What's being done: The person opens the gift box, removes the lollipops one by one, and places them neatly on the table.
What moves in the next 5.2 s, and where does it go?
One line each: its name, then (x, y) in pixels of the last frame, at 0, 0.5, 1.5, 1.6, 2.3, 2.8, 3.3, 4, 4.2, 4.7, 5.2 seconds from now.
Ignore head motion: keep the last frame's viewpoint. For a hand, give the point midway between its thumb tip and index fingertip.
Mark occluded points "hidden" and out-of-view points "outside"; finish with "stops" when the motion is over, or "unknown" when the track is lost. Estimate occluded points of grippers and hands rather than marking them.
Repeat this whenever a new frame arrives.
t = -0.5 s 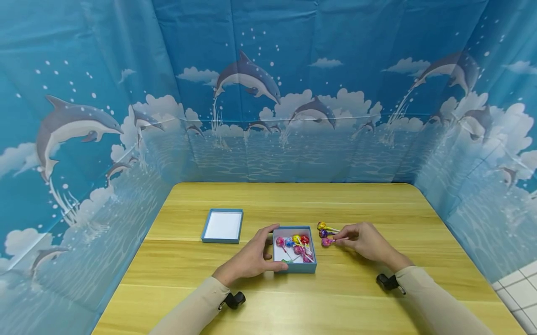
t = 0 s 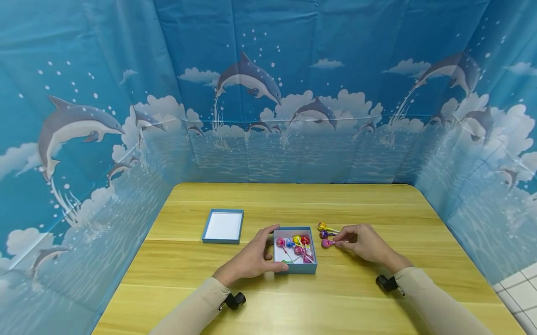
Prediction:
right hand: (343, 243) (343, 243) (343, 242) (342, 241) (327, 236) (309, 238) (291, 245) (287, 251) (288, 253) (289, 255) (288, 248)

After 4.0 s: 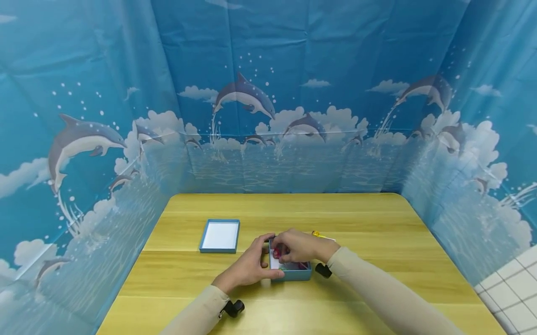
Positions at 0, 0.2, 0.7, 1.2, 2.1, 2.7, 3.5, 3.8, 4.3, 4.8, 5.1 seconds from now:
pink lollipop: (277, 253) (277, 255) (278, 256) (279, 253) (281, 245) (287, 238) (298, 233) (303, 234) (310, 238) (316, 243) (320, 247)
right hand: (282, 257) (283, 259) (284, 261) (283, 254) (285, 247) (291, 239) (303, 235) (307, 236) (314, 240) (321, 244) (324, 248)

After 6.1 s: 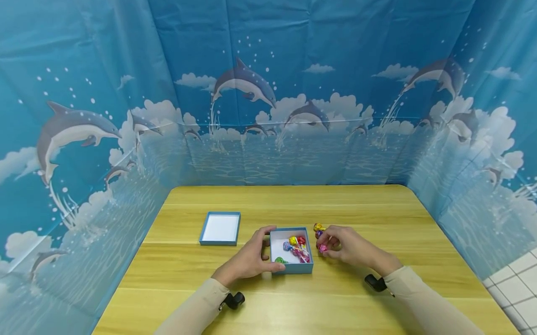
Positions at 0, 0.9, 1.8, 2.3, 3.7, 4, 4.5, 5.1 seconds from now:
right hand: (329, 250) (329, 252) (331, 252) (334, 252) (291, 250) (287, 257) stops

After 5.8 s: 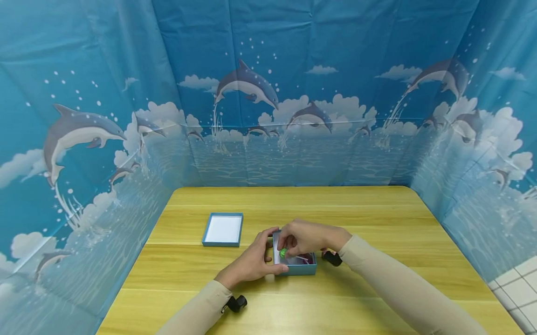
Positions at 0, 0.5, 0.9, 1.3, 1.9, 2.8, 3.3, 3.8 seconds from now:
green lollipop: (283, 253) (288, 248) (296, 246) (308, 248) (326, 255) (330, 263) stops
right hand: (290, 254) (295, 250) (303, 248) (314, 249) (333, 257) (337, 264) stops

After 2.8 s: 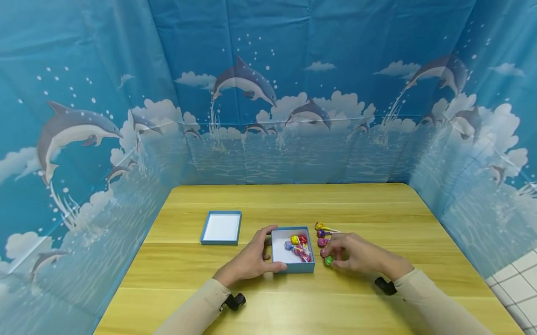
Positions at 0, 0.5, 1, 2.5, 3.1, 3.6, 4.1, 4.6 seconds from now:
pink lollipop: (297, 250) (297, 250) (297, 250) (290, 256) (281, 251) stops
right hand: (336, 262) (335, 262) (335, 261) (302, 253) (291, 251) (288, 250) stops

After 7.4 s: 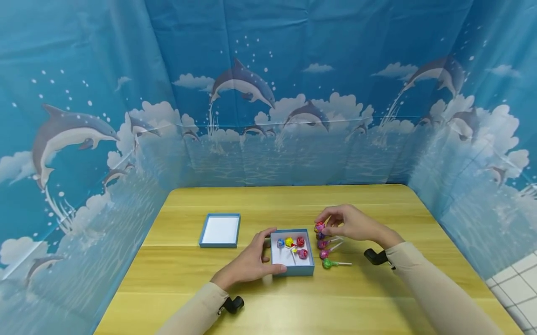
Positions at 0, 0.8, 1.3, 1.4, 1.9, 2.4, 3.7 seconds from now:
pink lollipop: (321, 227) (336, 225) (343, 227) (343, 227) (344, 228) (343, 227) hidden
right hand: (327, 228) (342, 225) (348, 228) (348, 228) (350, 228) (348, 228) (324, 228)

